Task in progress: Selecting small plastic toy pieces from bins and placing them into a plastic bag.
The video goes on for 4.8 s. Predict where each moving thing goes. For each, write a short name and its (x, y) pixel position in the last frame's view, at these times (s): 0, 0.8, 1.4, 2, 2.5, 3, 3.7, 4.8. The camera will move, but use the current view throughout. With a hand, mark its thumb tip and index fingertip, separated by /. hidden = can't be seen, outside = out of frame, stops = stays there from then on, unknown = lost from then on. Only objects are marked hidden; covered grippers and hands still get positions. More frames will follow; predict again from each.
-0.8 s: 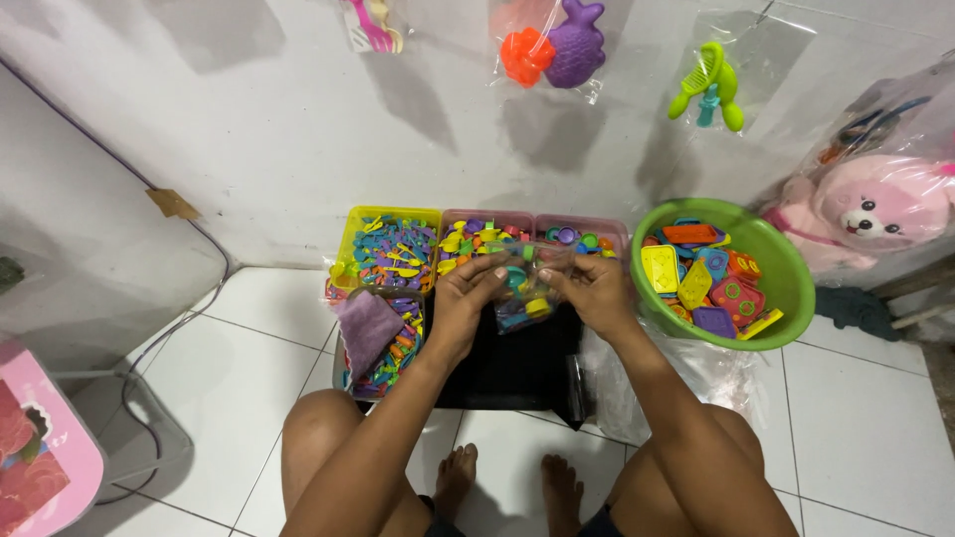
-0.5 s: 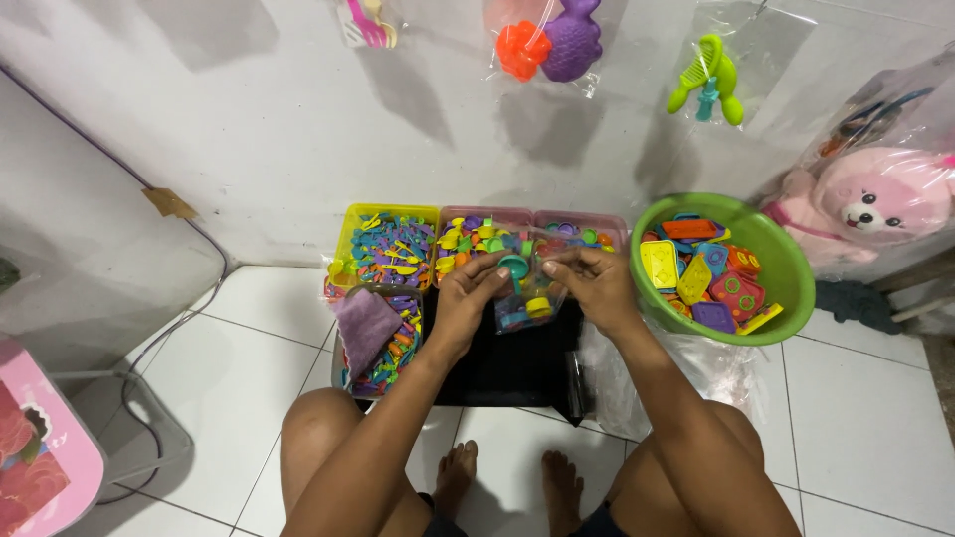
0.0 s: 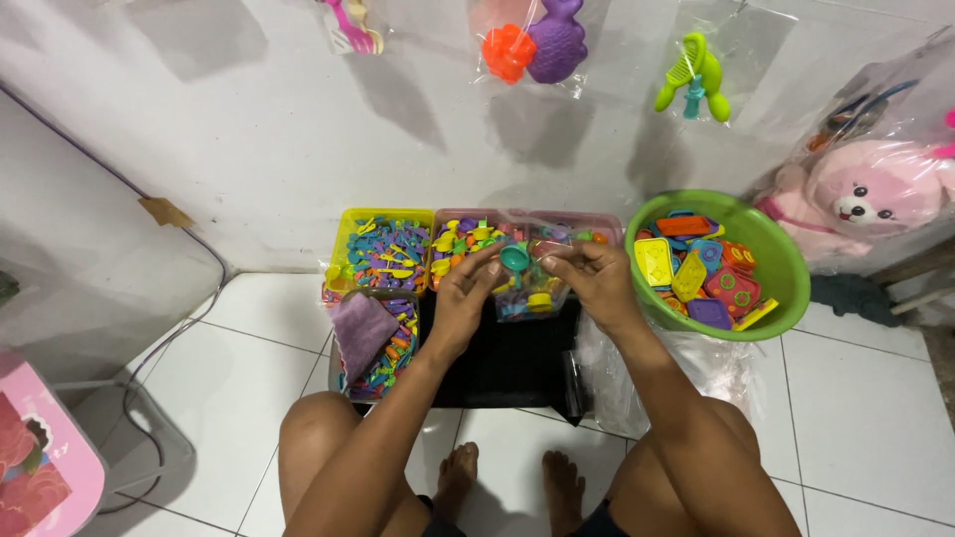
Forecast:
left hand: (498, 267)/(503, 245) (521, 327)/(523, 277) (525, 318)/(532, 302) (523, 315)/(528, 285) (526, 316)/(532, 279) (522, 313)/(529, 275) (522, 302)/(524, 275) (497, 264)/(497, 257)
right hand: (545, 262)/(547, 251) (567, 249)/(572, 243) (547, 267)/(551, 247) (547, 273)/(547, 256) (540, 278)/(543, 253) (546, 267)/(547, 251) (538, 271)/(545, 258) (543, 263)/(549, 247)

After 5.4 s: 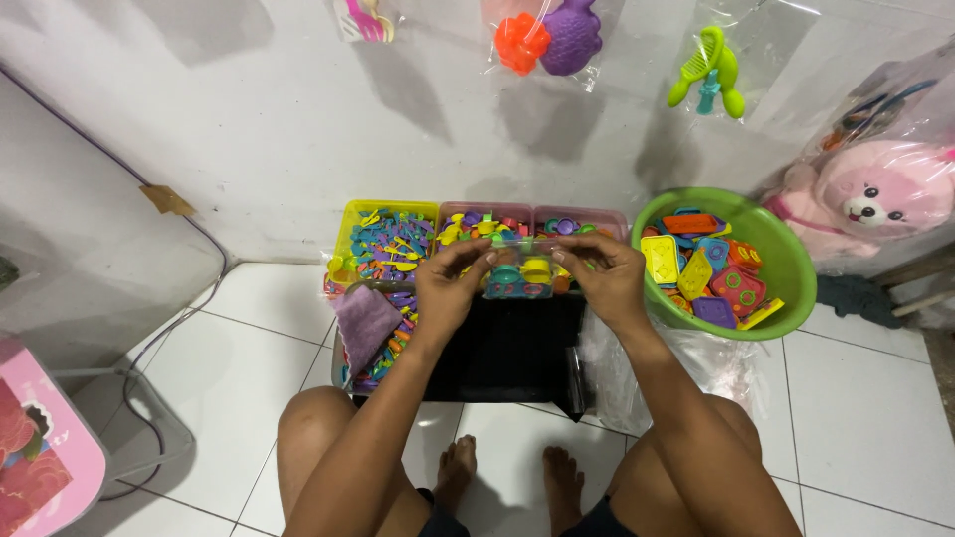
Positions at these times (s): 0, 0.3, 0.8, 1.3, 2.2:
clear plastic bag of toy pieces: (519, 270) (521, 267) (518, 269) (529, 286) (524, 249)
left hand: (499, 259)/(489, 242) (497, 257)/(494, 246) (492, 262)/(489, 250) (537, 310)/(532, 278) (519, 265)/(509, 241)
right hand: (553, 255)/(562, 241) (549, 257)/(556, 241) (546, 264)/(548, 254) (558, 254)/(563, 241) (543, 272)/(557, 221)

